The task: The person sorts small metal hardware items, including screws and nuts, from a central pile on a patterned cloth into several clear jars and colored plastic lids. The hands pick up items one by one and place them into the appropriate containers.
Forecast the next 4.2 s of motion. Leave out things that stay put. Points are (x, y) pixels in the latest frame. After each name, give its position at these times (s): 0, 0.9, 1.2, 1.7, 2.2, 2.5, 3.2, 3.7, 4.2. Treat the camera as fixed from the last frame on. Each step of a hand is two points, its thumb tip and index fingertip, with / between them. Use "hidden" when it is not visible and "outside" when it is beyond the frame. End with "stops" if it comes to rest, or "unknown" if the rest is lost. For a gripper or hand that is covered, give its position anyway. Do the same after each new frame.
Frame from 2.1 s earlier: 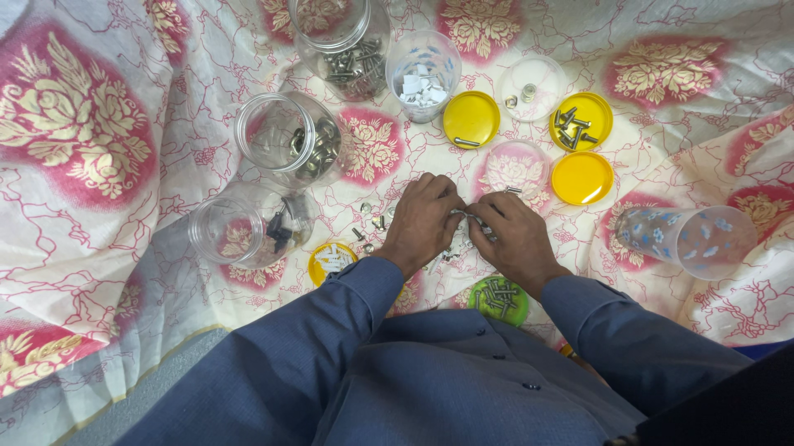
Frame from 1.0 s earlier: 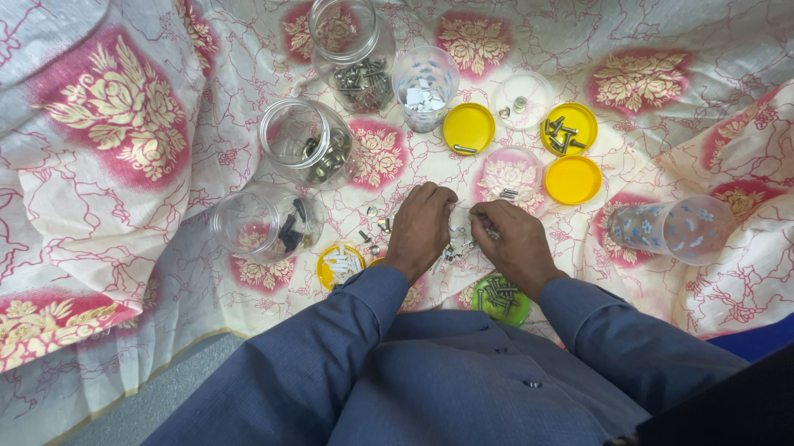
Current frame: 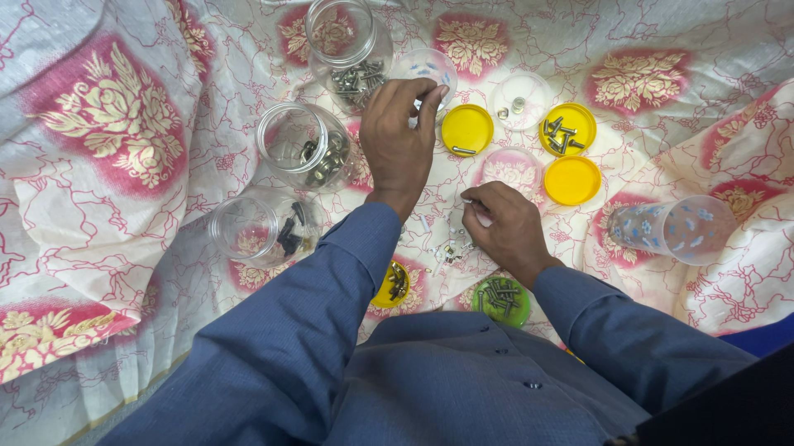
small white plastic clip: hidden hidden (458, 185) (465, 191) (454, 170) (456, 127) (458, 96) (443, 135) (443, 135)
left hand: (443, 91)/(432, 91) (460, 172)/(453, 158) (464, 192)/(461, 178) (467, 193)/(465, 186) (454, 177)/(454, 166) (457, 135)/(456, 124) (461, 105)/(456, 86) (457, 183)/(454, 174) (433, 266)/(436, 242)
right hand: (467, 208)/(465, 196) (464, 200)/(466, 186) (466, 201)/(465, 182) (467, 201)/(470, 187) (461, 214)/(467, 194) (448, 240)/(451, 209) (450, 250)/(448, 234) (452, 250)/(451, 239) (443, 268)/(441, 250)

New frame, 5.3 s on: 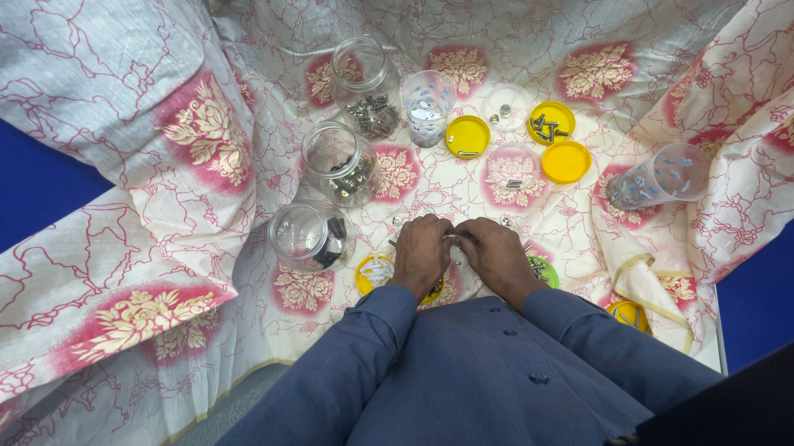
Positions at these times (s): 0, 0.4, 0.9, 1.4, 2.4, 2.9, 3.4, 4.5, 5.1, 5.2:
yellow plastic lid with long screws: (627, 317) (627, 317) (627, 317) (627, 317) (627, 317) (627, 317) (627, 317) (627, 317) (650, 325) (646, 320)
small white plastic piece: hidden (444, 220) (449, 202) (440, 124) hidden hidden hidden hidden hidden hidden
left hand: (449, 239)/(450, 234) (444, 220)/(441, 217) (449, 204)/(444, 197) (439, 132)/(436, 123) (442, 214)/(439, 204) (445, 243)/(442, 234) (446, 270)/(445, 262) (478, 315)/(477, 301) (455, 316)/(449, 307) (455, 316)/(449, 307)
right hand: (458, 241)/(458, 231) (460, 234)/(456, 223) (458, 234)/(459, 222) (465, 233)/(462, 220) (505, 192)/(516, 179) (529, 199)/(533, 191) (525, 248)/(528, 242) (484, 306)/(482, 304) (586, 298)/(606, 286) (582, 297)/(603, 286)

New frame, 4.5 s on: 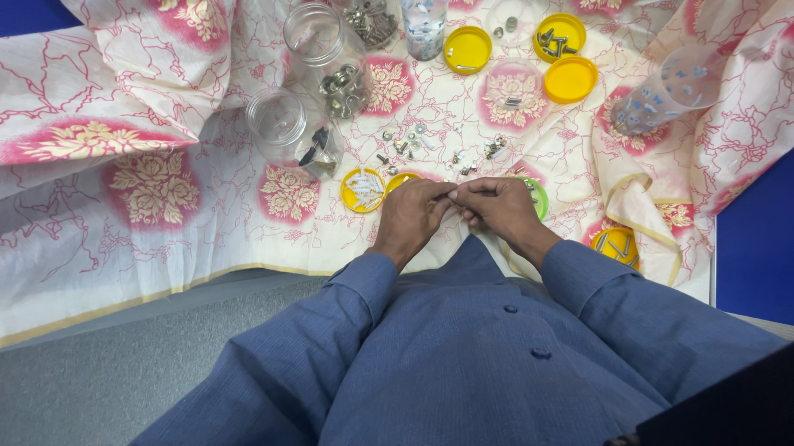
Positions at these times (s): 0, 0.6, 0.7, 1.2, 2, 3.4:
yellow plastic lid with long screws: (614, 248) (630, 252) (627, 247) (598, 209) (615, 192) (584, 168)
left hand: (449, 201)/(449, 187) (425, 203)/(420, 194) (425, 203)/(420, 193) (427, 197)/(422, 185) (435, 179)/(430, 167) (470, 173)/(466, 153)
right hand: (458, 197)/(456, 198) (567, 202)/(592, 194) (563, 202)/(588, 194) (537, 170)/(549, 156) (596, 185)/(632, 164) (558, 160)/(613, 135)

